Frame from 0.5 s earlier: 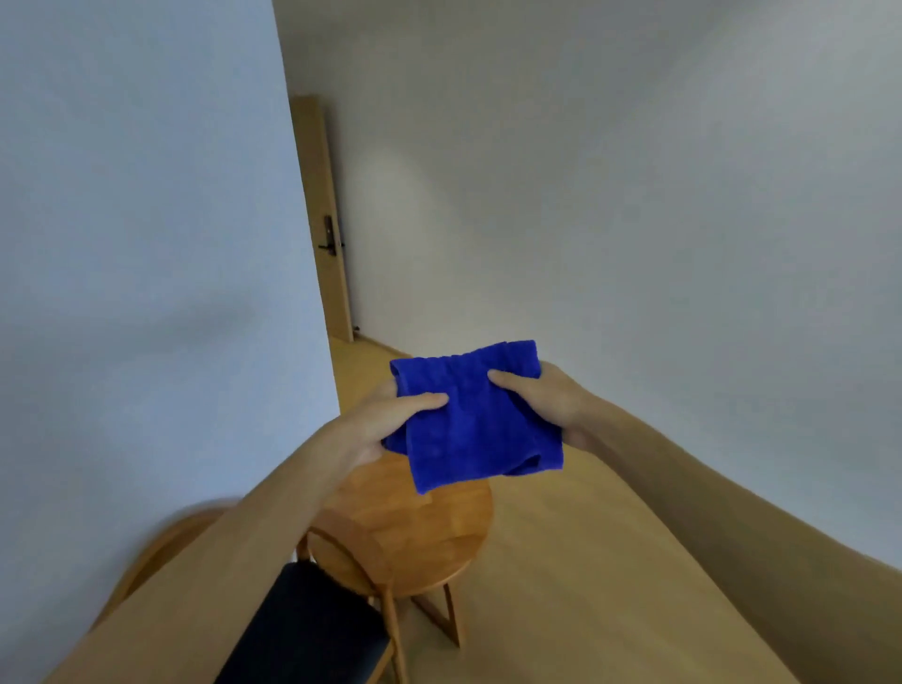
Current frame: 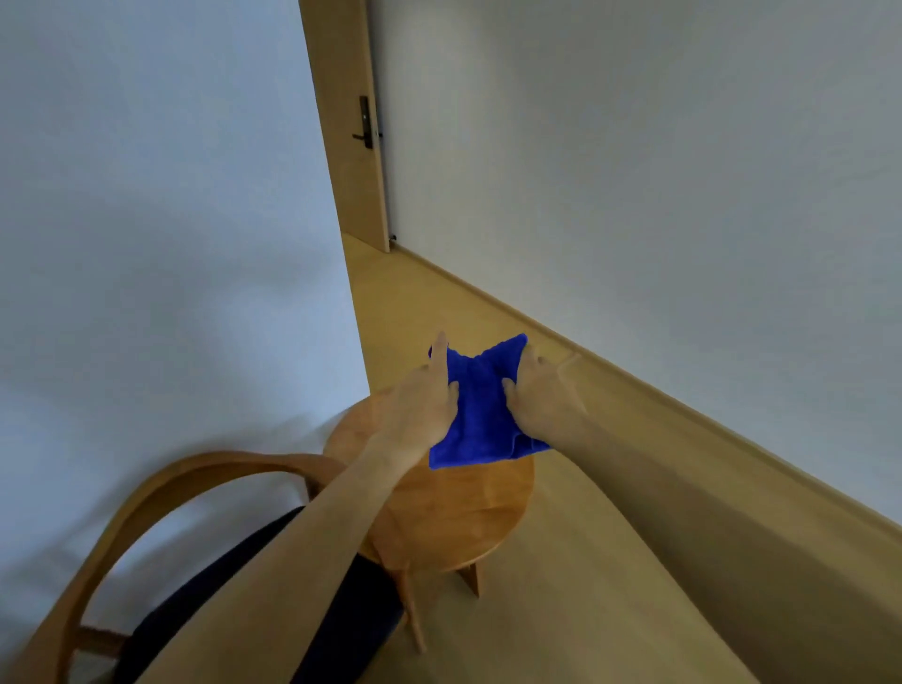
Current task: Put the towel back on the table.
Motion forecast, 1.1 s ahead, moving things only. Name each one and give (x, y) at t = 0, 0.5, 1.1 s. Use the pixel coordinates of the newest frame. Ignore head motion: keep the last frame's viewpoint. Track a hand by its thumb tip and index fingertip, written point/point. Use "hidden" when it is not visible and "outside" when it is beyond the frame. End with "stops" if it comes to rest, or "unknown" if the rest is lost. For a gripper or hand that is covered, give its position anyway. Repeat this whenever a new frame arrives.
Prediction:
folded blue towel: (482, 406) (460, 422) (455, 452)
left hand: (452, 373)/(438, 327) (433, 403)/(417, 385) (431, 456)/(414, 443)
right hand: (510, 373)/(521, 355) (472, 395)/(478, 384) (464, 435)/(457, 424)

